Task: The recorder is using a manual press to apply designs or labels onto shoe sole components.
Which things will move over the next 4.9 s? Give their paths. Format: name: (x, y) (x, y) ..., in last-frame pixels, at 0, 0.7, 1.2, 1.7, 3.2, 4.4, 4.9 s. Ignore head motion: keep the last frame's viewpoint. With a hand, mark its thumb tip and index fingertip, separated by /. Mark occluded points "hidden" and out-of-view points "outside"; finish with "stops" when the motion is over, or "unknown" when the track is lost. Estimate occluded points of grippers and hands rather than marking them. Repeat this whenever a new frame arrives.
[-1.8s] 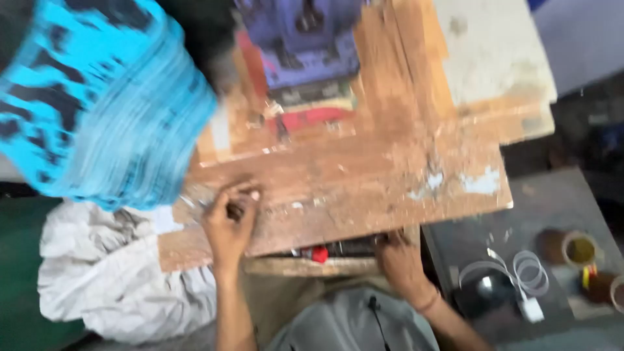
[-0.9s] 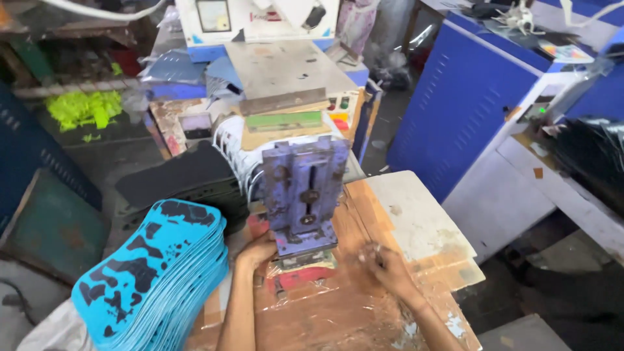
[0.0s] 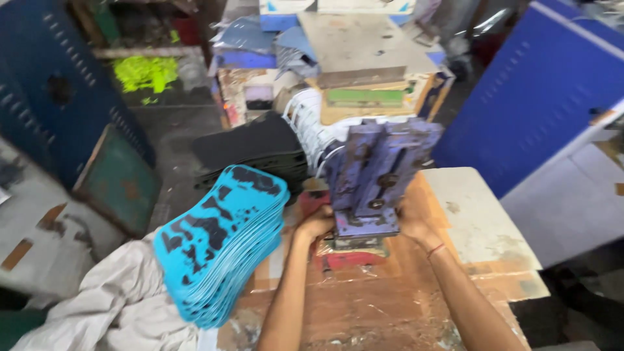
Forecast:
left hand: (345, 223)/(348, 222) (338, 221)/(344, 211) (340, 227)/(342, 229) (339, 226)/(341, 232) (327, 227)/(335, 222) (320, 228)/(326, 225) (325, 230)/(330, 221)
right hand: (388, 216)/(388, 206) (369, 218)/(371, 214) (372, 218)/(369, 208) (375, 215)/(367, 208) (366, 231)/(365, 224) (367, 220)/(368, 215) (363, 220)/(364, 209)

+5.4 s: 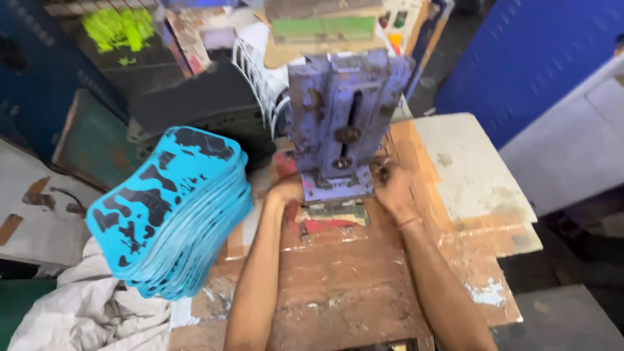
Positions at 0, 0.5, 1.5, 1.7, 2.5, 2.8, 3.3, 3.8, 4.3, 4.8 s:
piece of brown tape: hidden hidden hidden hidden hidden hidden hidden hidden (357, 254) (339, 340)
left hand: (321, 194)/(326, 181) (296, 199)/(302, 194) (308, 207)/(304, 199) (303, 207)/(304, 200) (296, 206)/(301, 194) (295, 200)/(299, 194) (292, 192)/(292, 190) (287, 199)/(286, 192) (335, 258)/(337, 249) (318, 311)/(326, 300)
right hand: (372, 171)/(372, 161) (361, 206)/(359, 195) (371, 183)/(363, 174) (368, 182)/(363, 172) (401, 163)/(396, 162) (370, 179)/(363, 174) (368, 196)/(370, 192) (367, 193)/(368, 190) (366, 255)/(364, 244) (349, 333)/(341, 317)

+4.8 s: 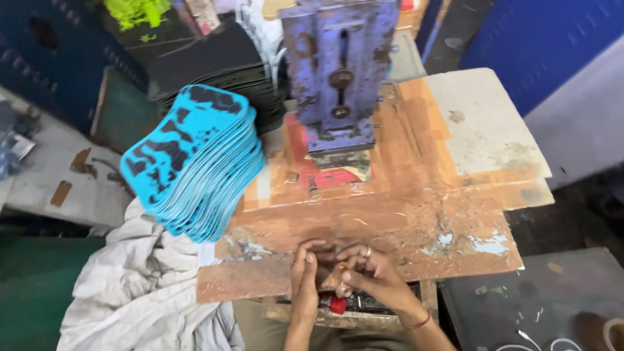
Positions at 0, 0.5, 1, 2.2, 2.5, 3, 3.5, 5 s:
left hand: (315, 252)/(324, 245) (354, 290)/(320, 231) (365, 294)/(370, 287) outside (125, 238)/(75, 236) (294, 227)/(278, 200) (309, 207)/(307, 194) (321, 213)/(318, 196)
right hand: (344, 273)/(338, 260) (368, 278)/(343, 243) (370, 265)/(350, 226) (375, 231)/(376, 223) (369, 227)/(369, 220) (373, 230)/(372, 225) (371, 231)/(371, 227) (346, 193)/(347, 191)

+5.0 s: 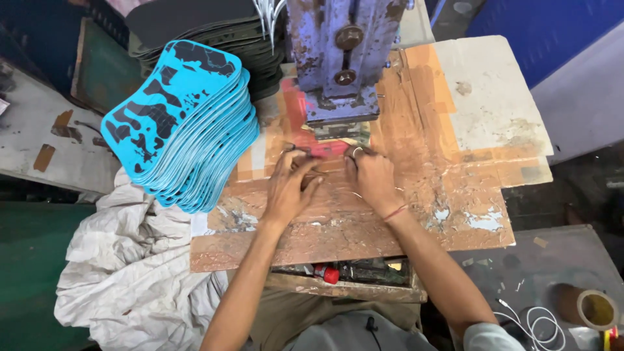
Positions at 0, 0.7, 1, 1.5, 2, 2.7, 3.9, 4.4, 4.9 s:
piece of brown tape: hidden (286, 166) (281, 168) (333, 225) (345, 233) (352, 222) (357, 194) (341, 237) hidden
left hand: (321, 179)/(319, 161) (283, 165)/(290, 169) (261, 164)/(275, 157) (348, 234)/(342, 212) (332, 230)/(337, 216) (272, 137)/(272, 134) (277, 191)/(277, 187) (320, 235)/(328, 225) (213, 158)/(229, 154)
right hand: (348, 159)/(349, 157) (365, 191)/(365, 179) (354, 178)/(351, 173) (348, 232)/(337, 217) (351, 231)/(347, 218) (359, 216)/(359, 212) (369, 208)/(368, 188) (357, 239)/(356, 229) (308, 277)/(311, 243)

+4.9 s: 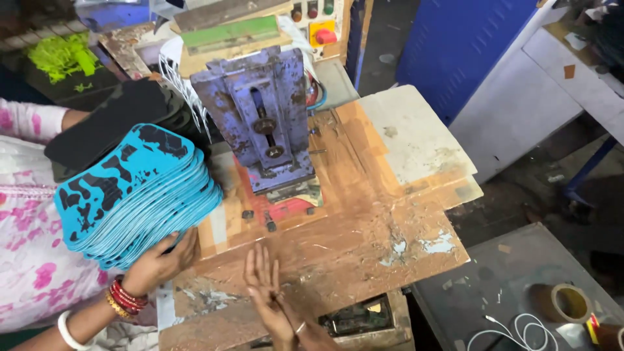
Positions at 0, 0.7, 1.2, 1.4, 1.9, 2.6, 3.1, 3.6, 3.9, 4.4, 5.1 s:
left hand: (172, 236)/(188, 228) (152, 254)/(169, 235) (150, 258)/(169, 239) (141, 259)/(166, 240) (137, 257)/(162, 238) (97, 207)/(147, 210) (246, 288)/(271, 240) (261, 288)/(270, 241) (264, 284)/(250, 235) (239, 264)/(228, 242) (230, 262)/(222, 252)
right hand: (282, 335)/(281, 299) (333, 271)/(317, 225) (316, 284)/(296, 267) (322, 262)/(313, 234) (295, 276)/(296, 230) (273, 288)/(287, 239) (268, 304)/(273, 251) (304, 269)/(288, 234) (313, 268)/(291, 255) (359, 273)/(355, 258) (388, 166)/(394, 154)

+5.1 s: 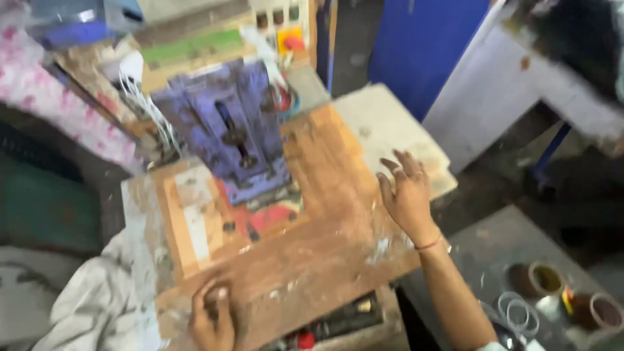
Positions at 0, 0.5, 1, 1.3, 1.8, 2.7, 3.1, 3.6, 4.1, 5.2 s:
green strip with cream backing: (278, 200) (278, 200) (278, 200) (278, 200) (278, 200) (278, 200) (278, 200) (298, 212) (365, 193) (371, 188)
small black square block: (229, 227) (235, 235) (234, 236) (234, 246) (238, 265) (249, 304) (249, 304) (249, 304) (249, 304) (254, 299)
small black square block: (254, 236) (254, 236) (254, 236) (254, 236) (254, 236) (248, 244) (276, 296) (275, 298) (275, 295) (282, 291)
small black square block: (293, 216) (293, 216) (297, 229) (319, 254) (308, 284) stops
left hand: (223, 291)/(213, 281) (232, 242)/(219, 225) (236, 237)/(226, 236) (231, 253)/(229, 252) (254, 300)/(248, 298) (249, 254)/(247, 247) (274, 306)/(277, 300) (277, 309)/(273, 300) (275, 308)/(266, 298) (252, 303)/(246, 298)
right hand: (378, 180)/(383, 167) (306, 239)/(310, 225) (295, 231)/(305, 230) (318, 254)/(319, 253) (311, 288)/(310, 282) (312, 286)/(311, 281) (315, 273)/(314, 264) (311, 209)/(316, 206) (383, 209)/(391, 218) (373, 337)/(371, 328)

